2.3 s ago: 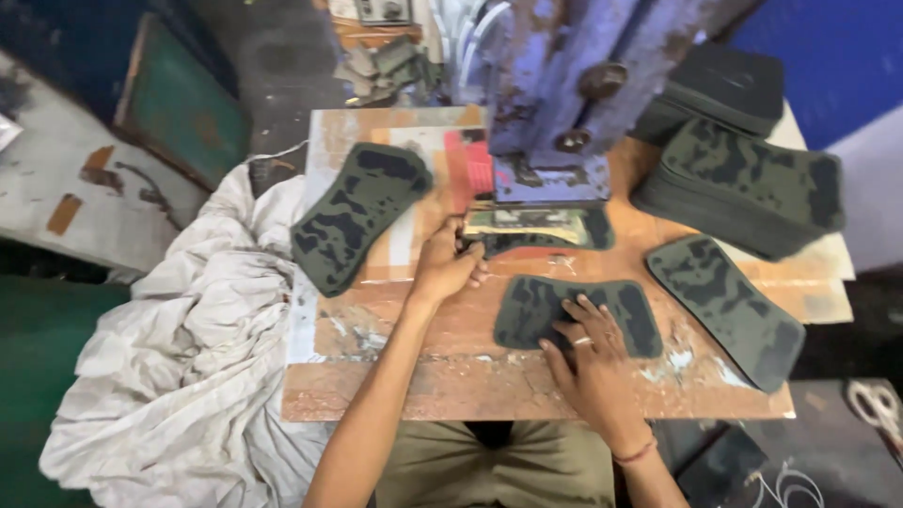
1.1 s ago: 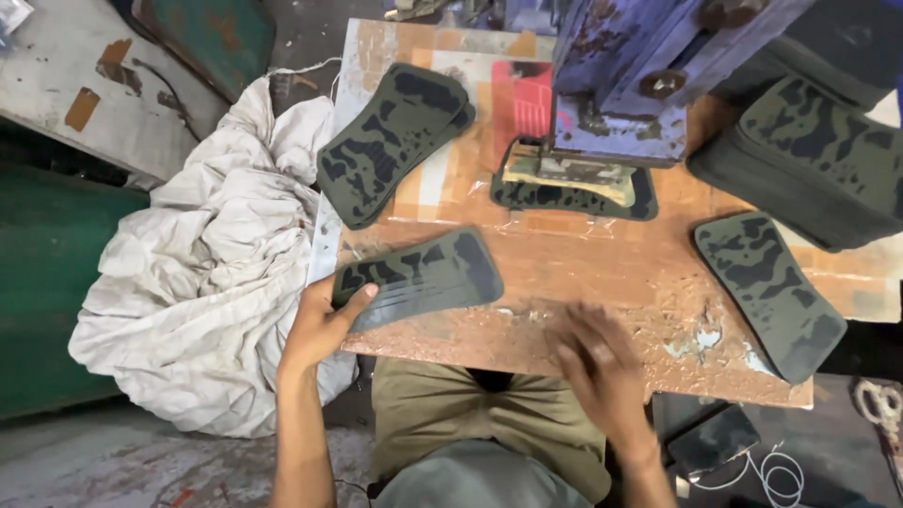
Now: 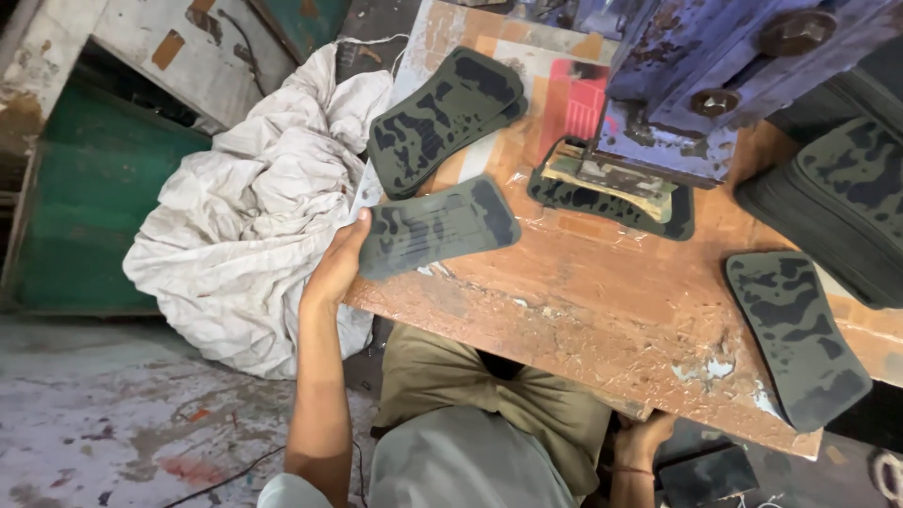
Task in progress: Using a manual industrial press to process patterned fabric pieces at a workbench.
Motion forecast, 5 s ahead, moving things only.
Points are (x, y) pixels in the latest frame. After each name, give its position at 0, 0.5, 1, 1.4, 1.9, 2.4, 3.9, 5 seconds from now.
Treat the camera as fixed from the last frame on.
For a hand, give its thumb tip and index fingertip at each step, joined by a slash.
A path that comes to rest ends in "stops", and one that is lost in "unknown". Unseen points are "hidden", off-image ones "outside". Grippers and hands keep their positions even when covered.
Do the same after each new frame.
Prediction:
camouflage fabric piece: (437, 227) (439, 231) (455, 84) (456, 53) stops
camouflage fabric piece: (610, 202) (610, 202) (610, 202) (610, 202) (610, 202) (610, 202) (461, 262) (427, 136)
camouflage fabric piece: (794, 336) (794, 336) (794, 336) (794, 336) (820, 297) (651, 284) (628, 201) (625, 186)
camouflage fabric piece: hidden hidden hidden hidden hidden (850, 327) (850, 327) (822, 317)
left hand: (363, 213)/(385, 223) (393, 239)/(398, 233) (416, 116)/(388, 67) (455, 150)/(425, 49) (450, 152)/(425, 53) (465, 153)/(433, 52) (409, 265)/(414, 265) (382, 173)/(387, 162)
right hand: (685, 396)/(661, 376) (679, 403)/(667, 392) (658, 329)/(663, 322) (619, 316)/(629, 313) (760, 291)/(808, 272) (593, 307)/(616, 282) (529, 245)/(570, 190) (739, 309)/(790, 288)

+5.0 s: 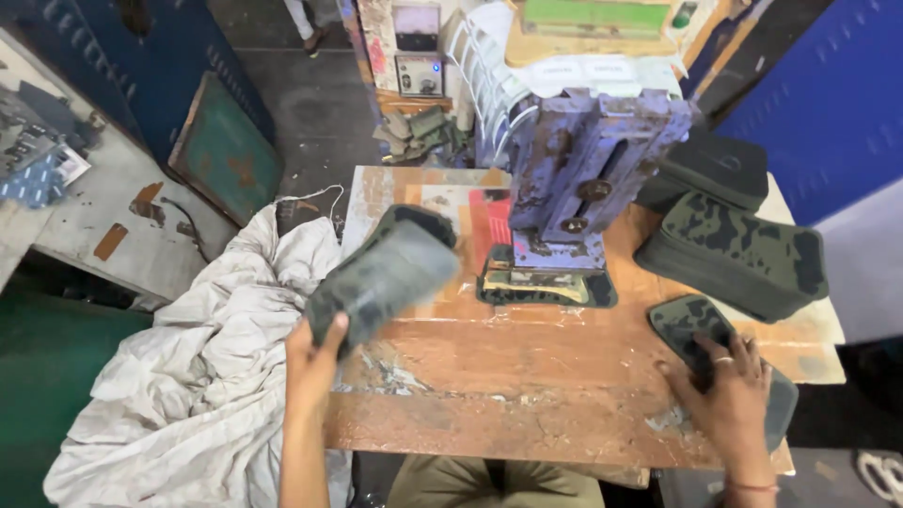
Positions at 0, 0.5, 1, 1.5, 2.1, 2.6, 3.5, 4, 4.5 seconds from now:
camouflage fabric piece: (381, 282) (388, 257) (390, 267) (390, 267) (390, 267) (390, 267) hidden hidden hidden
camouflage fabric piece: (546, 291) (546, 291) (554, 287) (414, 372) (426, 375) (399, 287) (392, 275) stops
camouflage fabric piece: (717, 360) (651, 370) (577, 363) (572, 341) (546, 294) (556, 303) (556, 303) (545, 297) (435, 386)
camouflage fabric piece: hidden (725, 370) (725, 370) (725, 370) (725, 370) (725, 370) (610, 393) (579, 375) (549, 295)
left hand: (346, 318)/(349, 308) (352, 300)/(311, 264) (492, 290)/(479, 264) (357, 404)/(360, 380) (379, 390)/(381, 388) (357, 324)/(358, 309) (447, 348)/(436, 333) (489, 321)/(484, 302) (382, 396)/(385, 395)
right hand: (667, 368)/(695, 342) (645, 381)/(661, 359) (549, 393)/(559, 373) (508, 424)/(524, 360) (488, 368)/(504, 317) (530, 440)/(536, 393) (582, 422)/(598, 402) (532, 434)/(546, 391) (491, 353)/(505, 299)

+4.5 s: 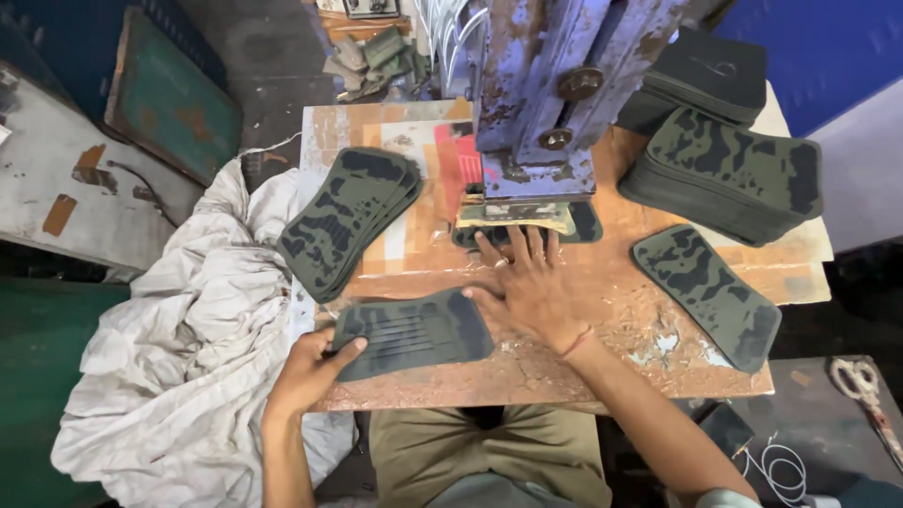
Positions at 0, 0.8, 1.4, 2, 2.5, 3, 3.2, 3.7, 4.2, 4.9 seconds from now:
camouflage fabric piece: (412, 333) (416, 335) (336, 211) (349, 215) (349, 215) (349, 215) (349, 215) (349, 215) hidden hidden
camouflage fabric piece: (526, 227) (525, 232) (525, 232) (526, 226) (434, 298) (409, 324) (408, 327) (409, 327) (329, 206) (344, 212)
camouflage fabric piece: (705, 295) (705, 295) (692, 278) (559, 303) (560, 305) (528, 227) stops
camouflage fabric piece: hidden hidden hidden (711, 298) (711, 298) (711, 298) (711, 298) (711, 298) (692, 281) (560, 306)
left hand: (361, 346)/(365, 344) (362, 349)/(363, 346) (309, 243)/(264, 212) (457, 247)/(438, 214) (384, 331)/(379, 295) (362, 341)/(367, 339) (363, 346)/(364, 345) (361, 347)/(362, 338) (305, 233)/(287, 212) (458, 249)/(434, 215)
right hand: (469, 294)/(480, 235) (507, 366)/(512, 319) (689, 288)/(696, 284) (526, 347)/(535, 324) (491, 396)/(507, 330) (452, 295)/(471, 238) (472, 311)/(484, 257) (510, 367)/(513, 323) (676, 274)/(685, 268) (524, 335)/(534, 326)

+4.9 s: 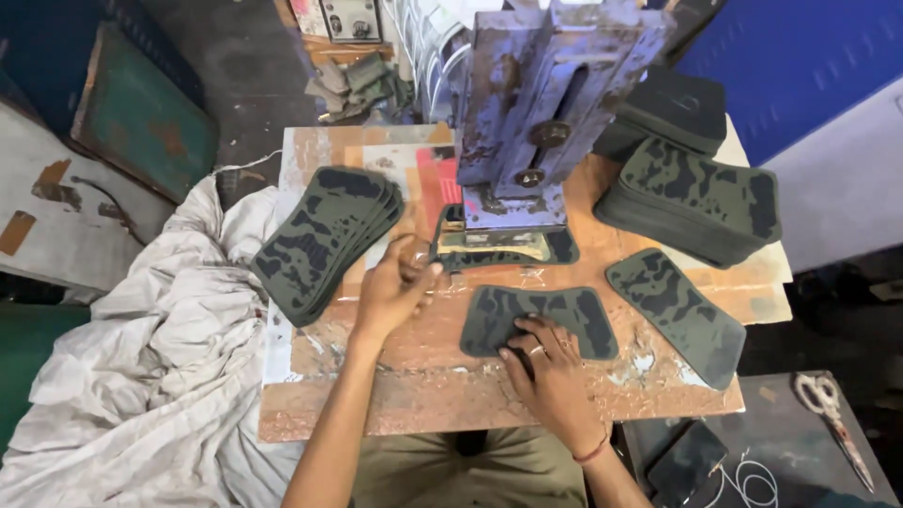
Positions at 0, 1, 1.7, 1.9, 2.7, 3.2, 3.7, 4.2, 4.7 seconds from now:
camouflage fabric piece: (505, 250) (389, 351) (389, 355) (343, 289) (320, 236) stops
camouflage fabric piece: (538, 323) (502, 248) (503, 252) (503, 252) (503, 252) (499, 264) (377, 345) (386, 346) (340, 329)
camouflage fabric piece: (676, 316) (676, 316) (676, 316) (676, 316) (535, 317) (535, 322) (495, 248) (507, 249) (507, 249)
left hand: (438, 270)/(414, 236) (343, 371)/(343, 374) (343, 377)/(337, 383) (310, 329)/(312, 326) (408, 296)/(381, 251) (437, 297)/(432, 269) (336, 369)/(340, 366) (334, 371)/(333, 367) (287, 356)/(281, 354)
right hand: (504, 353)/(513, 343) (434, 317)/(449, 262) (487, 386)/(489, 341) (555, 341)/(560, 311) (498, 361)/(505, 341) (482, 396)/(493, 345) (436, 317)/(449, 258) (524, 339)/(530, 293) (683, 227)/(715, 180)

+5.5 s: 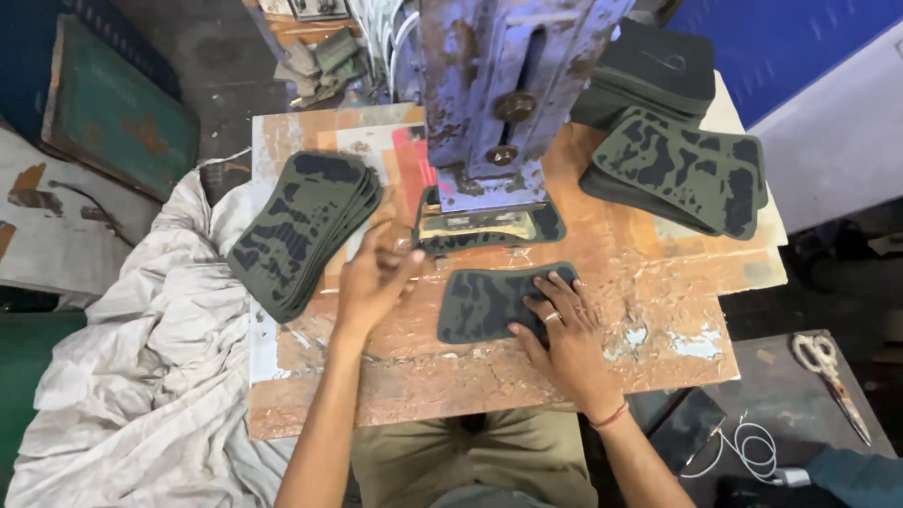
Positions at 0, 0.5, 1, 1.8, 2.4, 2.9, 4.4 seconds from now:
camouflage fabric piece: (491, 230) (404, 305) (375, 323) (359, 314) (304, 226) stops
camouflage fabric piece: (508, 302) (520, 311) (492, 226) (501, 229) (501, 229) (491, 228) (375, 335)
camouflage fabric piece: (677, 168) (677, 168) (677, 168) (677, 168) (570, 299) (519, 303) (494, 231)
left hand: (418, 255)/(389, 219) (360, 346)/(351, 306) (327, 356)/(330, 354) (311, 348)/(310, 344) (284, 285)/(229, 262) (429, 246)/(410, 215) (335, 358)/(328, 366)
right hand: (514, 327)/(528, 300) (465, 405)/(476, 336) (426, 296)/(440, 238) (517, 346)/(520, 298) (567, 328)/(572, 299) (504, 334)/(514, 309) (476, 363)/(476, 313)

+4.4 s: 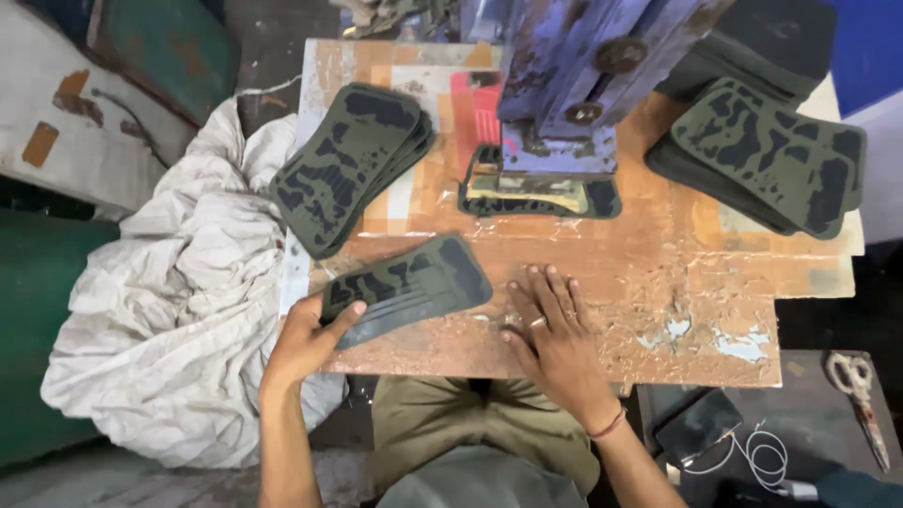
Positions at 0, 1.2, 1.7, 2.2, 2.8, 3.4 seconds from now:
camouflage fabric piece: (405, 289) (346, 165) stops
camouflage fabric piece: (540, 198) (540, 198) (545, 187) (547, 191) (388, 301) (403, 297)
camouflage fabric piece: (766, 154) (677, 274) (685, 274) (566, 303) (556, 245) (540, 189)
left hand: (360, 306)/(352, 313) (423, 253)/(398, 204) (482, 199)/(476, 173) (455, 215)/(446, 185) (327, 339)/(311, 287) (355, 303)/(352, 299)
right hand: (506, 333)/(514, 282) (655, 311)/(693, 283) (690, 302)/(701, 281) (522, 346)/(534, 314) (492, 330)/(511, 262) (481, 275)/(495, 218)

